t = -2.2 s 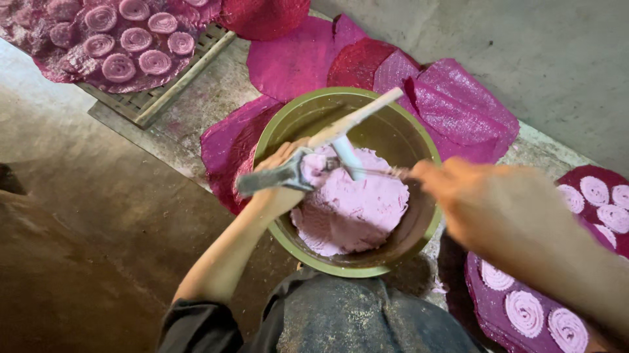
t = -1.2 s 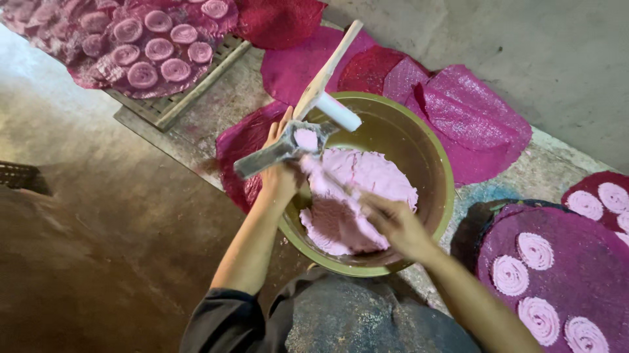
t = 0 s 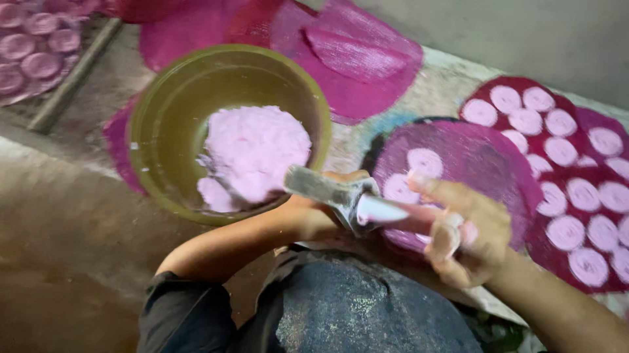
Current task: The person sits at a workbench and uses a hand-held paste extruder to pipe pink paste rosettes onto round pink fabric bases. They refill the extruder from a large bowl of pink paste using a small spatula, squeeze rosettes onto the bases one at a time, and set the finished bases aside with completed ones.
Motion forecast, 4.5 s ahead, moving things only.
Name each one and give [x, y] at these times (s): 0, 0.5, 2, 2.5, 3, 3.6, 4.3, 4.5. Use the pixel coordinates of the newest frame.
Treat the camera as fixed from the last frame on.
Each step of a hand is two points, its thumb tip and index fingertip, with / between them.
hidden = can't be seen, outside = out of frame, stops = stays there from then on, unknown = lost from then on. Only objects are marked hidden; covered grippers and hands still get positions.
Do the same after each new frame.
hand-held paste extruder: [378, 208] [499, 241] [593, 198] [477, 191] [505, 184] [502, 166] [507, 171] [514, 164]
left hand: [369, 229]/[367, 205] [473, 244]/[488, 210] [307, 144]/[305, 140] [410, 102]/[451, 100] [467, 107]/[476, 104] [456, 83]/[467, 94] [457, 81]/[469, 93] [464, 73]/[480, 86]
right hand: [429, 246]/[472, 207] [555, 300]/[577, 219] [555, 265]/[542, 219] [544, 232]/[468, 231] [553, 216]/[512, 234] [537, 197]/[517, 233] [546, 200]/[527, 240] [548, 190]/[526, 218]

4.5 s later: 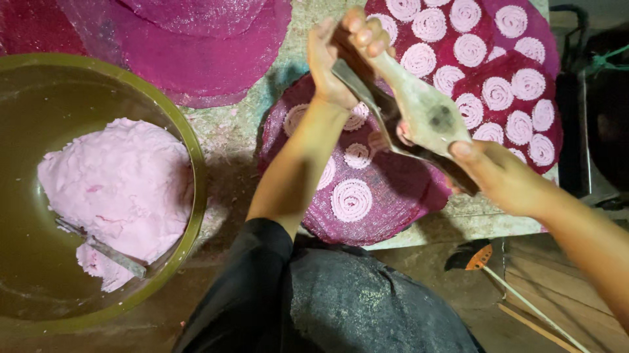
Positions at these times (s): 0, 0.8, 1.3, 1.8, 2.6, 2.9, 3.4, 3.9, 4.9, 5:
hand-held paste extruder: [415, 126] [399, 136] [437, 139] [446, 125] [486, 171] [499, 178] [497, 182] [501, 183] [415, 176] [389, 189]
left hand: [325, 19]/[349, 34] [312, 24]/[338, 43] [366, 25]/[400, 36] [387, 133]/[399, 114] [342, 134]/[350, 138] [336, 148]/[348, 147] [345, 139]/[358, 133] [326, 161]/[342, 150] [307, 114]/[301, 76] [300, 133]/[348, 103]
right hand: [456, 146]/[441, 173] [440, 157]/[431, 200] [477, 164]/[458, 191] [481, 157]/[459, 179] [512, 218]/[473, 184] [524, 231]/[474, 192] [519, 233]/[470, 196] [523, 234]/[475, 195] [462, 207]/[419, 211] [438, 211]/[408, 228]

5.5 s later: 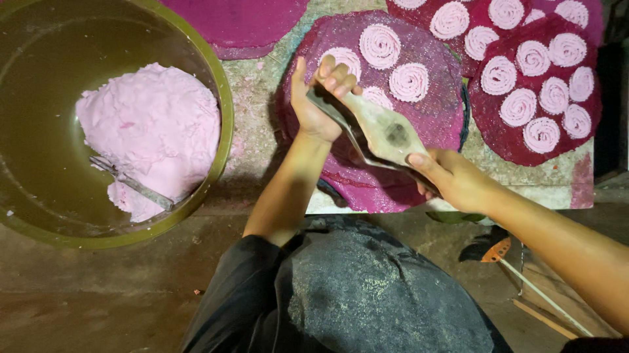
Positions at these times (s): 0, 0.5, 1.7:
hand-held paste extruder: [381, 135] [396, 133] [410, 116]
left hand: [303, 59]/[323, 79] [304, 50]/[326, 71] [322, 31]/[345, 50]
right hand: [418, 154]/[425, 184] [434, 153]/[443, 186] [444, 137]/[444, 162]

